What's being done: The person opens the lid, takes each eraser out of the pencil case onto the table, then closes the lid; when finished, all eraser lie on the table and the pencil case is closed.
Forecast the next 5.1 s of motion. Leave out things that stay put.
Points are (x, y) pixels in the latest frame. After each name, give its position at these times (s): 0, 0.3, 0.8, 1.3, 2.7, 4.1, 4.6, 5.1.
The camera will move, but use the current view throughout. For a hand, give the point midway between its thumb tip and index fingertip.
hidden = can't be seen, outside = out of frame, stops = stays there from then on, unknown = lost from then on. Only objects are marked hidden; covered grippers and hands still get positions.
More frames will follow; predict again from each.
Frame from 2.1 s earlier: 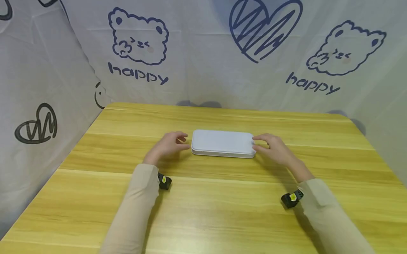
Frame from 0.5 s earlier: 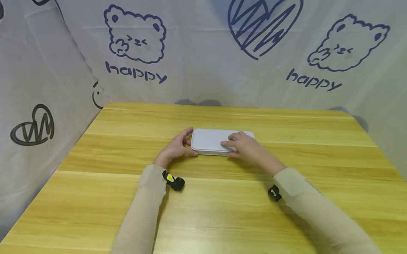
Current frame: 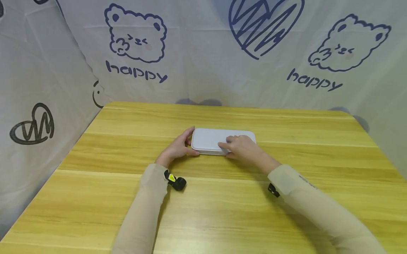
white pencil case lid: (223, 140) (223, 140) (224, 140) (224, 139) (224, 140) (224, 130) (223, 125) (224, 122)
right hand: (220, 150) (219, 149) (219, 148) (220, 148) (220, 149) (224, 133) (225, 124) (225, 119)

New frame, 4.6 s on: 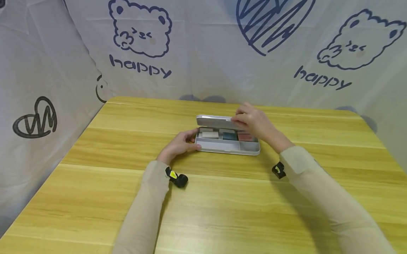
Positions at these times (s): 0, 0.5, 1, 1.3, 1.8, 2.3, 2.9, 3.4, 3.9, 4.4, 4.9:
right hand: (229, 122) (230, 116) (233, 113) (233, 115) (233, 117) (234, 117) (239, 122) (246, 129) (245, 136) stops

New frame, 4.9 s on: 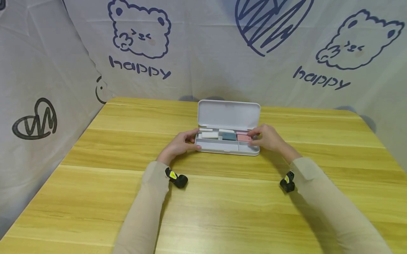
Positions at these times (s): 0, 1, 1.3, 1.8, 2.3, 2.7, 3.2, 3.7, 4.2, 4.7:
salmon pink eraser: (244, 138) (243, 136) (246, 133) (260, 131) (266, 133) (266, 136) stops
right hand: (244, 139) (243, 135) (246, 132) (260, 130) (265, 132) (265, 135) (264, 135) (256, 130) (245, 132) (244, 134)

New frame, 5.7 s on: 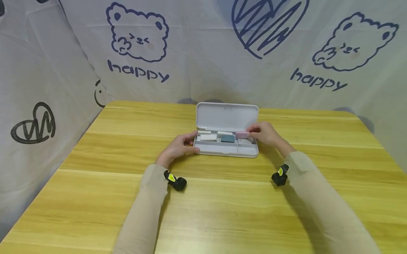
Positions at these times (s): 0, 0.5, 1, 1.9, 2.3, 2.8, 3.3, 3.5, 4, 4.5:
light purple eraser: (242, 135) (246, 134) (253, 135) (276, 134) (278, 135) (278, 139) stops
right hand: (244, 134) (248, 131) (255, 133) (276, 132) (278, 133) (277, 137) (277, 135) (275, 132) (262, 132) (248, 136)

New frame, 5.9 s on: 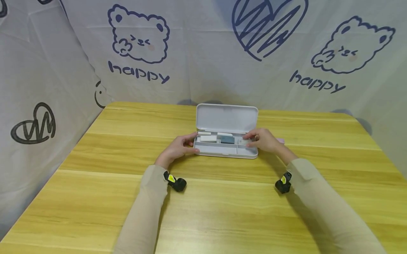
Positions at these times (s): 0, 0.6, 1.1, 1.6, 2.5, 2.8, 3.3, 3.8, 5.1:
white printed eraser: (244, 143) (244, 142) (247, 141) (253, 136) (272, 135) (281, 133) (295, 136) (293, 141) (293, 143)
right hand: (241, 142) (241, 141) (245, 136) (250, 133) (271, 131) (280, 130) (293, 132) (291, 136) (282, 133)

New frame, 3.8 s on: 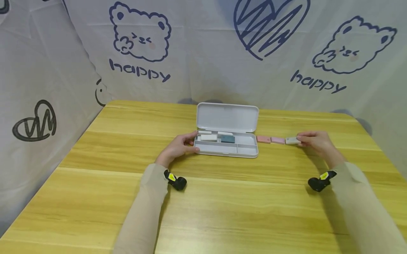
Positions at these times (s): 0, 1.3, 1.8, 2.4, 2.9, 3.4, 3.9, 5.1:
blue eraser: (228, 139) (228, 139) (228, 139) (228, 139) (228, 139) (228, 139) (230, 139) (259, 135)
right hand: (291, 136) (283, 133) (260, 128) (238, 133) (231, 137) (230, 138) (232, 136) (261, 134)

